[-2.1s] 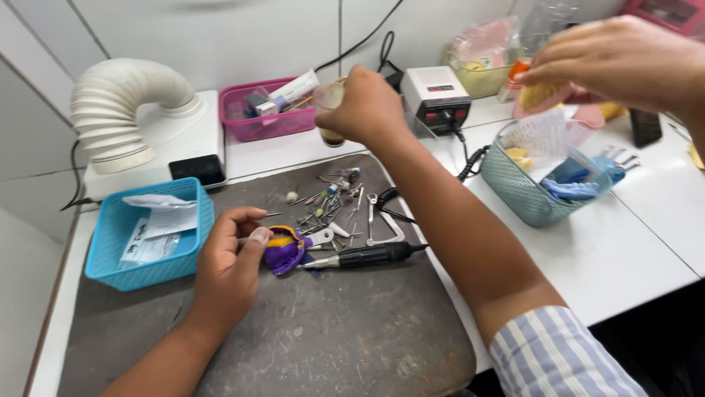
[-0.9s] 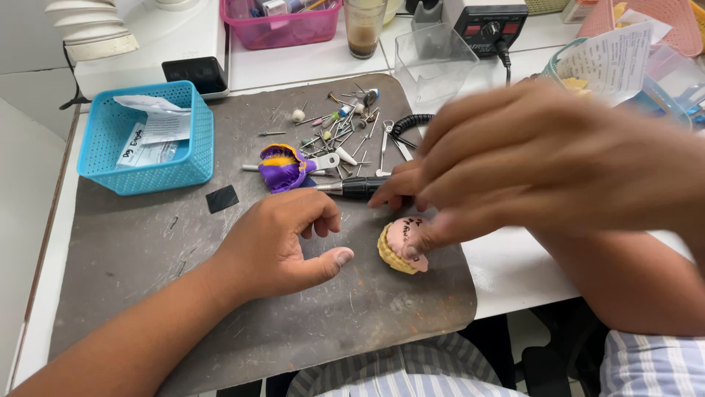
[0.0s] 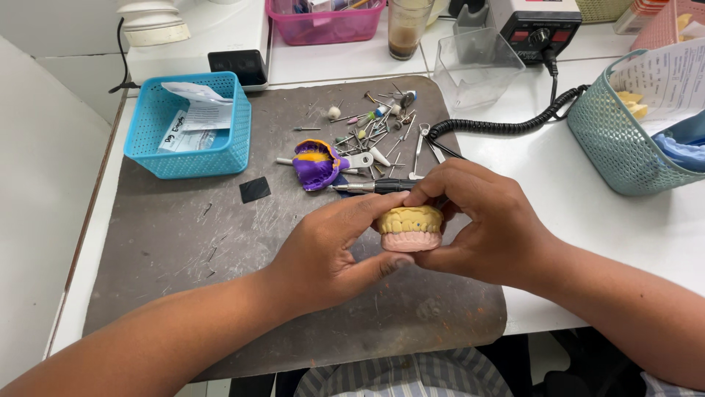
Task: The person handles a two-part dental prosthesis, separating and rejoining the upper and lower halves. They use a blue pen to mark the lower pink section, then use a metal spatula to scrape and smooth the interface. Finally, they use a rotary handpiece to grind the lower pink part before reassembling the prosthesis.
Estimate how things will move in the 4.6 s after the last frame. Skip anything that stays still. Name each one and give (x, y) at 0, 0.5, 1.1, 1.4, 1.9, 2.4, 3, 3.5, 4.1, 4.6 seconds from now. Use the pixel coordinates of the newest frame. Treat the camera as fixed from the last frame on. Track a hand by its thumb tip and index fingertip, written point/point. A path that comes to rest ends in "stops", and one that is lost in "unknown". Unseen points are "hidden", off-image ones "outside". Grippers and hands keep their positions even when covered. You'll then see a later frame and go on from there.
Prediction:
yellow upper dental cast: (410, 219) (449, 190) (417, 215) (378, 208) (393, 277) (406, 287) (407, 290) (414, 292) (411, 306) (401, 301)
pink lower dental cast: (411, 240) (449, 211) (419, 237) (394, 226) (412, 299) (430, 301) (433, 305) (435, 308) (425, 327) (416, 322)
left hand: (407, 267)/(406, 191) (452, 222)/(455, 155) (405, 254)/(413, 188) (393, 264)/(377, 224) (391, 388)/(407, 323) (402, 395)/(402, 329) outside/(375, 359) outside/(404, 336) outside/(433, 366) outside/(400, 353)
right hand: (406, 255)/(418, 201) (466, 215)/(471, 157) (430, 247)/(428, 186) (407, 258)/(413, 198) outside/(441, 380) (417, 388)/(455, 337) (402, 375)/(421, 339) outside/(450, 363) (431, 393)/(458, 373) (426, 379)/(437, 360)

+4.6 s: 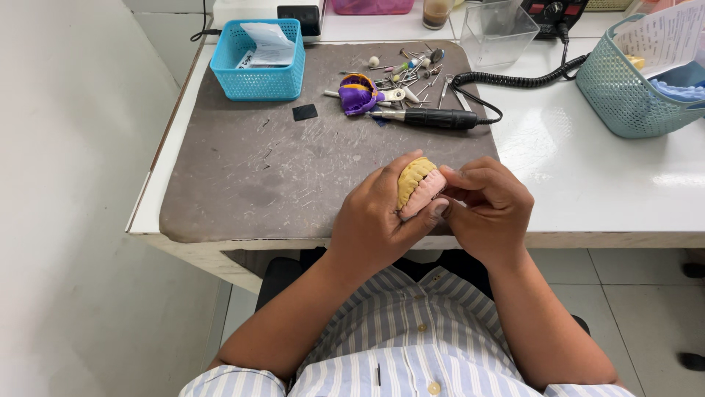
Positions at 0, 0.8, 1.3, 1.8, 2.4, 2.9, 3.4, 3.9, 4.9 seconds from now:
yellow upper dental cast: (413, 176) (427, 183) (454, 188) (459, 190) (450, 186) (452, 185) (431, 171) (424, 165) (407, 169)
pink lower dental cast: (424, 194) (429, 205) (450, 208) (456, 209) (450, 205) (451, 204) (436, 191) (438, 183) (501, 161)
left hand: (442, 205)/(417, 152) (432, 231)/(442, 170) (449, 222)/(451, 168) (448, 221)/(449, 169) (444, 221)/(439, 176) (445, 219)/(445, 162) (431, 206)/(426, 159) (414, 188)/(418, 159) (376, 150)/(406, 136)
right hand: (433, 197)/(443, 173) (436, 219)/(462, 170) (444, 220)/(471, 170) (443, 218)/(466, 170) (448, 220)/(457, 170) (448, 217)/(459, 163) (436, 224)/(469, 159) (423, 210)/(463, 160) (550, 167)/(476, 153)

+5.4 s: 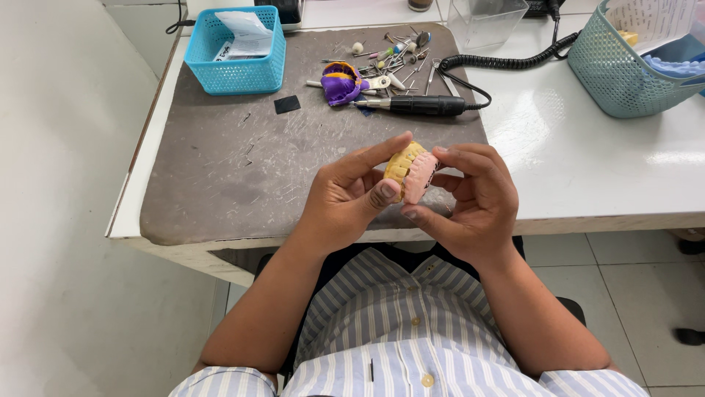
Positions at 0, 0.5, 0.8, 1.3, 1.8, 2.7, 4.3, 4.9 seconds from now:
yellow upper dental cast: (402, 164) (401, 163) (405, 164) (409, 191) (405, 191) (405, 182) (371, 167) (407, 118)
pink lower dental cast: (420, 178) (416, 179) (417, 180) (407, 213) (404, 213) (402, 201) (379, 187) (420, 131)
left hand: (393, 190)/(404, 141) (392, 189)/(401, 139) (404, 193)/(405, 142) (411, 228)/(416, 172) (418, 235)/(414, 169) (418, 222)/(415, 161) (395, 193)/(371, 148) (433, 129)/(404, 98)
right hand: (409, 210)/(439, 151) (406, 213)/(433, 155) (405, 209)/(433, 160) (414, 219)/(431, 209) (414, 221)/(429, 212) (411, 211)/(421, 167) unknown

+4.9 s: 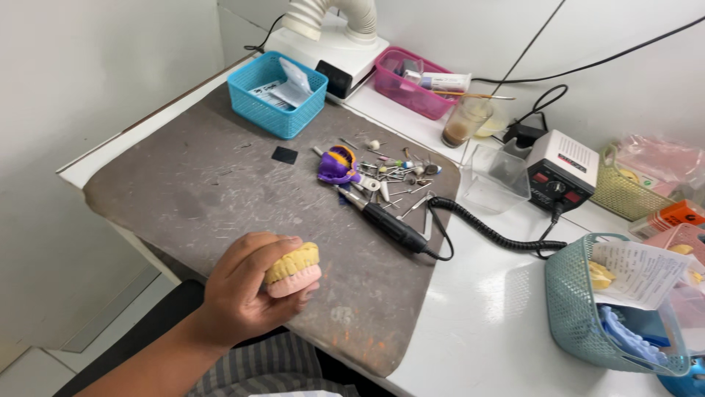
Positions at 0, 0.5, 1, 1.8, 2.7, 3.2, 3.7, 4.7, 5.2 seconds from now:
yellow upper dental cast: (292, 261) (321, 260) (337, 260) (339, 258) (373, 146) (377, 150) (364, 176) (341, 162) (348, 159)
pink lower dental cast: (295, 281) (327, 277) (342, 277) (343, 274) (362, 163) (370, 165) (354, 190) (335, 174) (341, 170)
blue pen: hidden hidden hidden hidden hidden hidden hidden (441, 161) (437, 179)
left hand: (316, 284)/(295, 243) (345, 276)/(321, 241) (366, 276)/(333, 248) (366, 274)/(336, 242) (372, 187)/(385, 132) (380, 183)/(388, 133) (361, 207)/(373, 156) (339, 191)/(350, 147) (339, 187)/(350, 149)

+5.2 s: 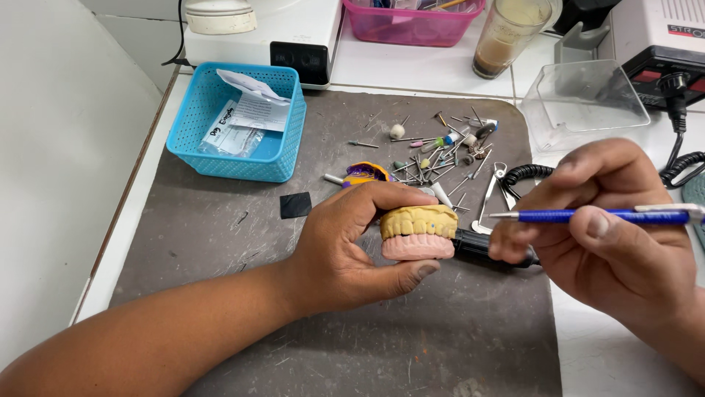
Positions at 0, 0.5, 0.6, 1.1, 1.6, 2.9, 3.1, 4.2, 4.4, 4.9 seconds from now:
yellow upper dental cast: (419, 223) (426, 273) (426, 276) (426, 263) (428, 271) (425, 273) (425, 273) (425, 274) (424, 275) (413, 257)
pink lower dental cast: (419, 247) (426, 301) (426, 305) (425, 292) (426, 301) (422, 303) (423, 302) (423, 304) (423, 304) (414, 282)
blue pen: (598, 216) (584, 295) (584, 306) (571, 332) (575, 344) (566, 370) (567, 371) (566, 371) (566, 372) (570, 334)
left hand: (427, 273)/(416, 207) (426, 324)/(406, 255) (427, 326)/(407, 258) (435, 310)/(405, 252) (440, 321)/(407, 262) (437, 322)/(409, 264) (437, 322)/(409, 264) (435, 322)/(410, 265) (433, 323)/(408, 265) (429, 294)/(415, 240)
right hand: (584, 216)/(571, 200) (520, 286)/(534, 265) (517, 296)/(533, 274) (511, 295)/(475, 264) (497, 307)/(484, 297) (477, 338)/(484, 316) (475, 335)/(479, 317) (476, 338)/(482, 323) (476, 340)/(482, 323) (489, 310)/(503, 290)

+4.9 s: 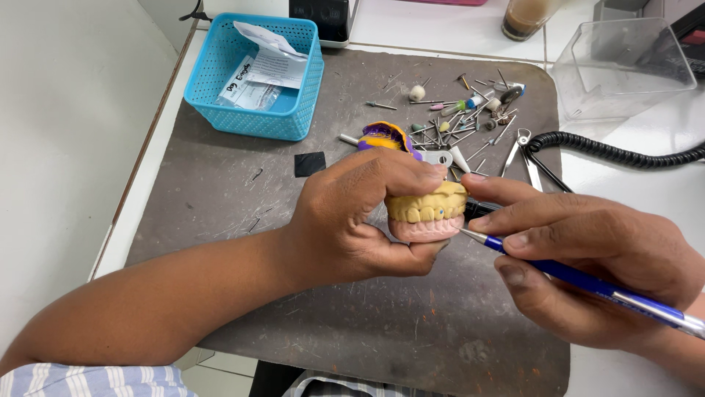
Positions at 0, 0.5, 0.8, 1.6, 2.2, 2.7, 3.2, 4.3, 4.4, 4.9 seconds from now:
yellow upper dental cast: (426, 204) (431, 208) (431, 212) (435, 220) stops
pink lower dental cast: (426, 229) (429, 233) (430, 237) (434, 246) stops
blue pen: (584, 280) (583, 283) (582, 288) (576, 304) (575, 305) (577, 313) (568, 318) (561, 322) stops
left hand: (441, 244)/(431, 184) (445, 249)/(438, 186) (446, 254)/(439, 192) (449, 270)/(434, 204) (449, 270)/(434, 205) (450, 270)/(431, 207) (448, 267)/(433, 203) stops
right hand: (501, 259)/(518, 236) (496, 259)/(518, 235) (491, 263)/(510, 240) (483, 279)/(499, 248) (485, 282)/(498, 253) (481, 286)/(496, 258) (478, 284)/(495, 261) (476, 291)/(487, 260) stops

